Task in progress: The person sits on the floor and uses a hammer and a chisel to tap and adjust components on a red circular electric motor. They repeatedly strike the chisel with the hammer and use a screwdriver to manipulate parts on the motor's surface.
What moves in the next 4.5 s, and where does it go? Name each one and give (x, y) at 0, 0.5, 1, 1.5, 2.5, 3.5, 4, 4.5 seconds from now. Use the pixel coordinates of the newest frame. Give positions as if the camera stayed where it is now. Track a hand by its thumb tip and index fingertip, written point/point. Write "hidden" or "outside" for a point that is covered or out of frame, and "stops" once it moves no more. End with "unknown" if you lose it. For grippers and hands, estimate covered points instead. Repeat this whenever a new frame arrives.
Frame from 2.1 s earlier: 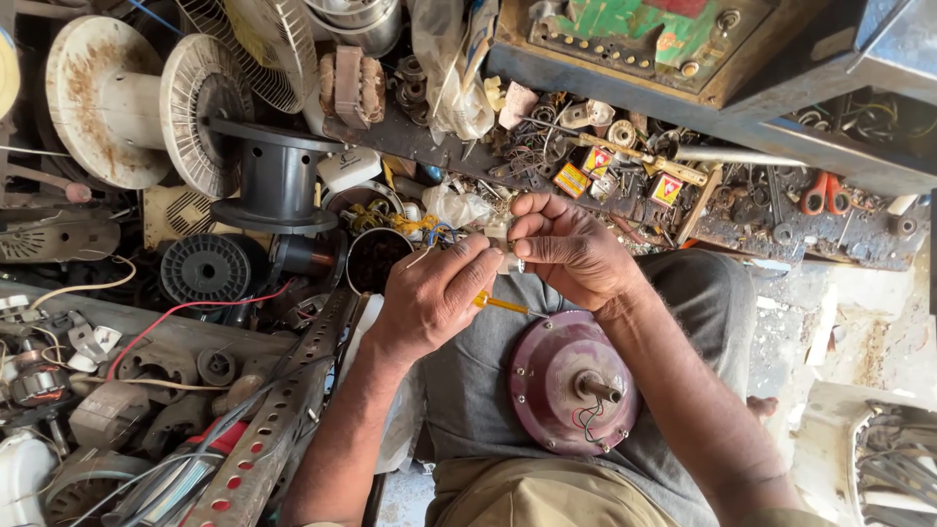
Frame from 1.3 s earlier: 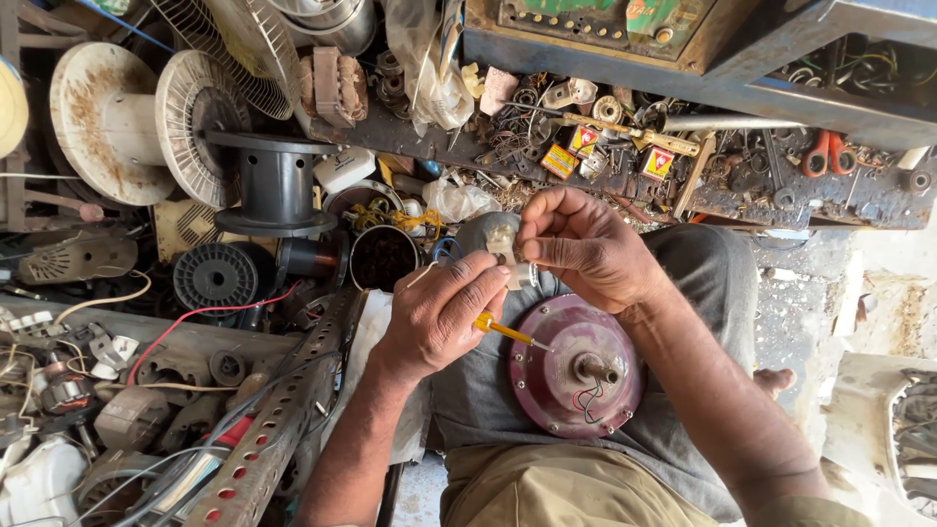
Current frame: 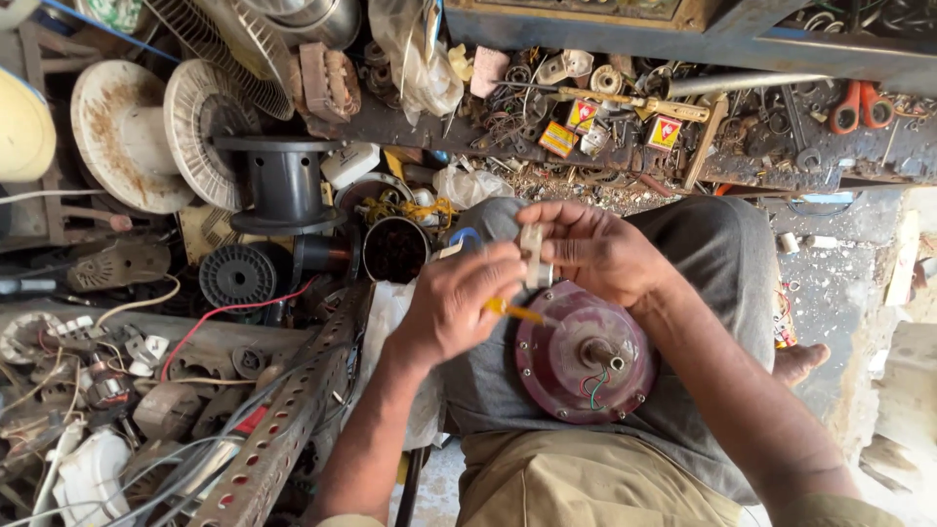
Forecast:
red circular electric motor: (583, 353) (583, 353) (583, 353) (583, 353) (559, 352) (562, 359) (569, 364) (569, 364)
small yellow screwdriver: (515, 310) (457, 51) (336, 22) (324, 107) (460, 356) (535, 174) (571, 75) (560, 77)
small capacitor with blue wires: (534, 256) (584, 68) (418, 76) hidden hidden hidden (364, 32) (364, 32)
blue and white plastic packet: (432, 22) (432, 22) (369, 10) outside hidden hidden outside outside
left hand: (521, 287)/(523, 264) (452, 65)/(419, 18) (344, 19)/(338, 36) (338, 110)/(330, 99) (459, 366)/(450, 345) (513, 187)/(516, 169) (553, 67)/(560, 55) (568, 86)/(556, 93)
right hand: (543, 245)/(519, 214) (600, 63)/(597, 27) (389, 62)/(379, 40) (382, 45)/(377, 19) (556, 366)/(581, 295) (622, 344)/(637, 331) (633, 253)/(644, 237) (633, 256)/(648, 238)

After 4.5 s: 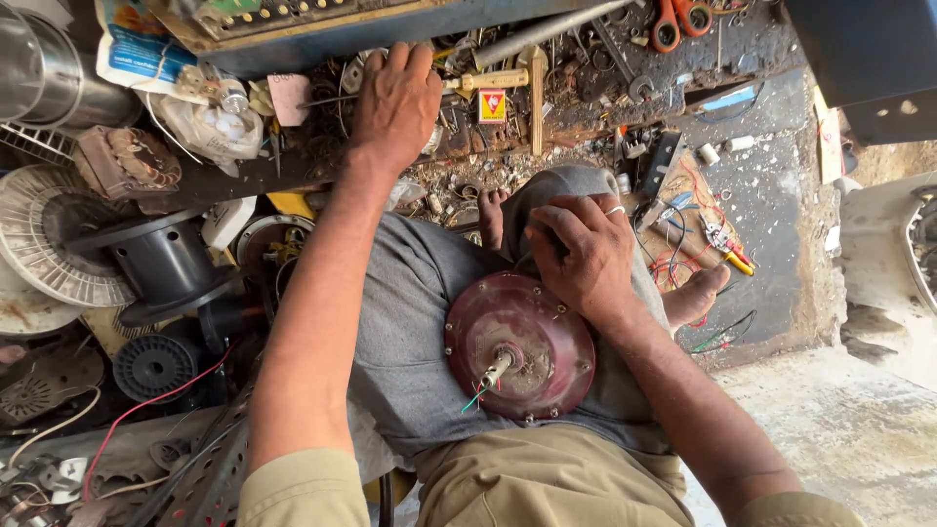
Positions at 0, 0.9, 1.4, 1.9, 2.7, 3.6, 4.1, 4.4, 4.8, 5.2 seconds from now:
small yellow screwdriver: (417, 70) (400, 80) (400, 80) (400, 80) (400, 80) (400, 80) (400, 80) hidden hidden hidden
grey metal rod: (549, 29) (584, 18) (583, 40) (345, 218) (462, 230) (459, 268) (764, 366) hidden outside (688, 424)
long screwdriver with pale yellow handle: hidden (853, 322) (802, 338) (814, 297) (845, 358) (789, 395) (747, 378) (698, 349) (764, 360) (761, 357)
left hand: (430, 76)/(423, 86) (553, 55)/(535, 14) (530, 78)/(521, 57) (410, 303)/(389, 287) (480, 308)/(462, 296) (459, 346)/(438, 330) (603, 400)/(641, 361) outside outside (570, 437)/(696, 377)
right hand: (533, 232)/(538, 212) (773, 285)/(750, 267) (715, 291)/(712, 273) (681, 281)/(682, 271) (664, 361)/(653, 352) (615, 372)/(606, 364) (596, 369)/(594, 365) (586, 358)/(586, 354) (599, 345)/(587, 352) (610, 358)/(603, 352)

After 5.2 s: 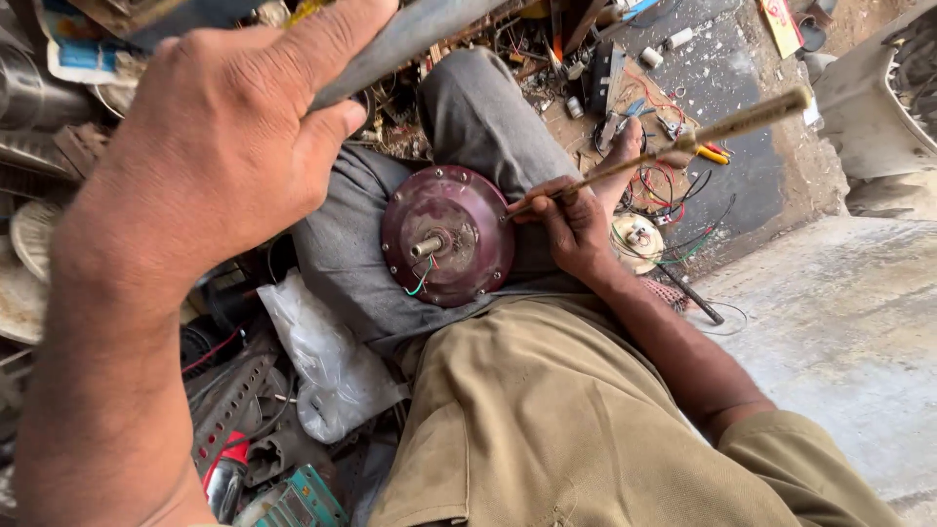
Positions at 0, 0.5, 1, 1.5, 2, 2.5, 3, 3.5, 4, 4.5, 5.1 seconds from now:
grey metal rod: (410, 37) (305, 153) (361, 330) hidden hidden hidden hidden hidden hidden hidden hidden
long screwdriver with pale yellow handle: (666, 152) (656, 130) (589, 177) (598, 151) (554, 176) (613, 155) (481, 213) (418, 267) (410, 270) (414, 293) (447, 250)
left hand: (366, 114)/outside (307, 228)/(279, 185) (369, 354)/(333, 333) (351, 282)/(346, 270) (385, 358)/(384, 351) (371, 337)/(370, 337) (476, 217)/(472, 208) (468, 232)/(465, 224) (466, 240)/(463, 230) (468, 319)/(474, 293) (478, 277)/(478, 252)
right hand: (538, 200)/(531, 198) (538, 187)/(524, 189) (515, 194)/(504, 200) (514, 205)/(508, 204) (513, 191)/(506, 200) (513, 201)/(511, 206) (521, 218)/(505, 204) (540, 206)/(529, 197) (545, 195)/(543, 185) (371, 314)/(384, 256) (312, 343)/(324, 299)

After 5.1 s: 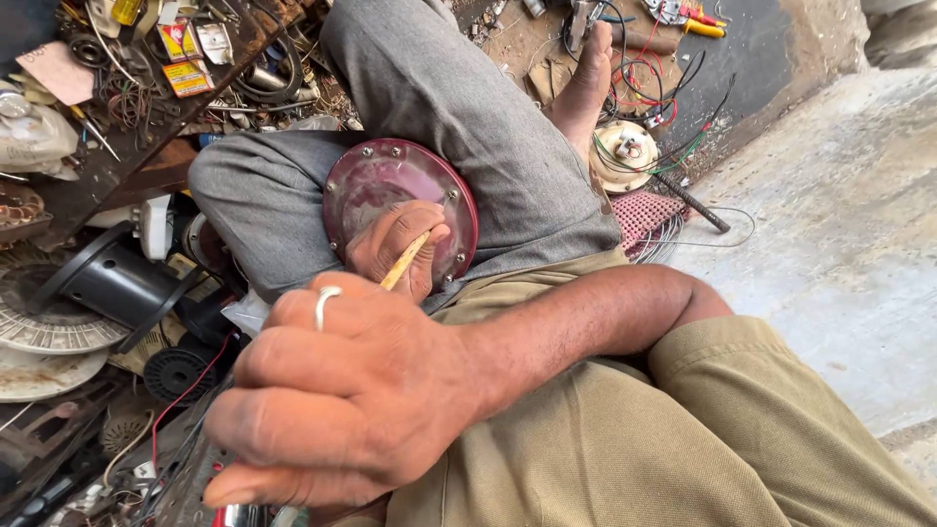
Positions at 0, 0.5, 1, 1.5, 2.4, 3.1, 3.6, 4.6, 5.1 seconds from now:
red circular electric motor: (400, 214) (400, 214) (400, 214) (400, 214) (400, 214) (400, 214) (400, 214) (400, 214) (385, 247)
long screwdriver with pale yellow handle: (401, 266) (384, 276) (409, 252) (364, 251) (273, 249) (260, 228) (248, 253) hidden hidden
left hand: (454, 267)/(448, 237) (450, 255)/(445, 225) (451, 244)/(444, 214) (430, 232)/(419, 202) (438, 225)/(430, 193) (444, 217)/(436, 186) (444, 214)/(438, 181) (311, 168)/(297, 152) (356, 195)/(346, 190)
right hand: (232, 480)/(232, 421) (238, 459)/(194, 450) (214, 442)/(258, 394) (191, 382)/(305, 354) (233, 356)/(237, 319) (184, 334)/(219, 300) (209, 358)/(226, 326) (356, 282)/(430, 256) (323, 290)/(409, 288)

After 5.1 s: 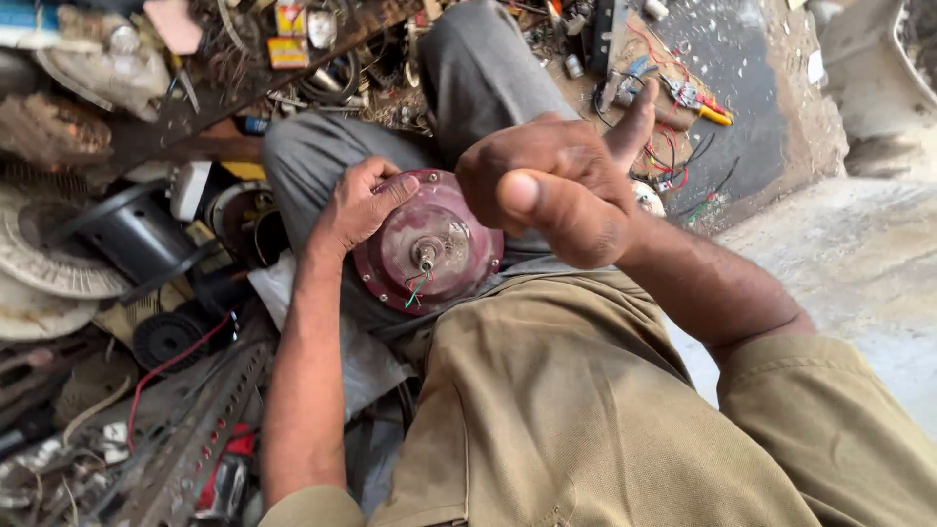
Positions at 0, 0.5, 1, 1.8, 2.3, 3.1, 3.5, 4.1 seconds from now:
red circular electric motor: (427, 242) (569, 219) (534, 165) (529, 161) (526, 166) (522, 156) (548, 186) (550, 198)
long screwdriver with pale yellow handle: hidden (579, 131) (661, 73) (606, 65) (593, 73) (716, 40) hidden hidden
left hand: (414, 185)/(400, 182) (515, 185)/(501, 194) (497, 152)/(485, 135) (508, 144)/(501, 125) (507, 143)/(501, 125) (505, 132)/(492, 100) (584, 114)/(585, 109) (587, 132)/(575, 100)
right hand: (515, 185)/(537, 226) (769, 55)/(686, 128) outside/(765, 113) (822, 25)/(715, 69) (765, 52)/(688, 68) (838, 41)/outside (620, 144)/(612, 140) (620, 139)/(607, 136)

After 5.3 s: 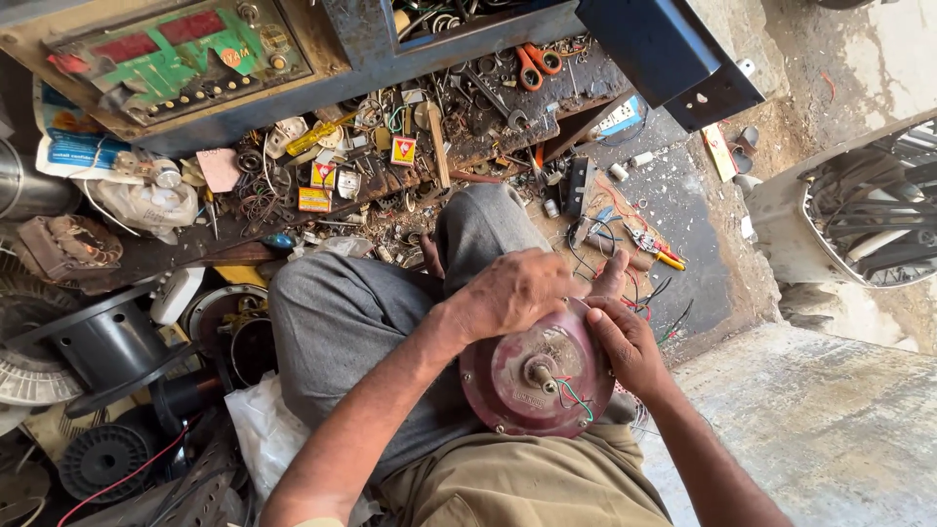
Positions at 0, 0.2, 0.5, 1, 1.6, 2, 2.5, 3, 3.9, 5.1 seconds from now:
red circular electric motor: (536, 369) (537, 368) (536, 369) (537, 372) (540, 371) (539, 370) (538, 363) (540, 361) (560, 388) (556, 393)
long screwdriver with pale yellow handle: hidden hidden hidden hidden hidden hidden hidden hidden (731, 313) (584, 236)
left hand: (567, 312)/(568, 296) (572, 313)/(567, 298) (571, 316)/(563, 299) (576, 323)/(569, 304) (573, 318)/(561, 300) (565, 300)/(563, 294) (505, 150)/(502, 148) unknown
right hand: (596, 313)/(580, 305) (596, 312)/(580, 306) (596, 313)/(580, 307) (596, 315)/(581, 310) (597, 314)/(581, 308) (596, 313)/(579, 307) (600, 313)/(581, 306) (603, 313)/(586, 307) (732, 344)/(729, 345) (601, 297)/(558, 273)

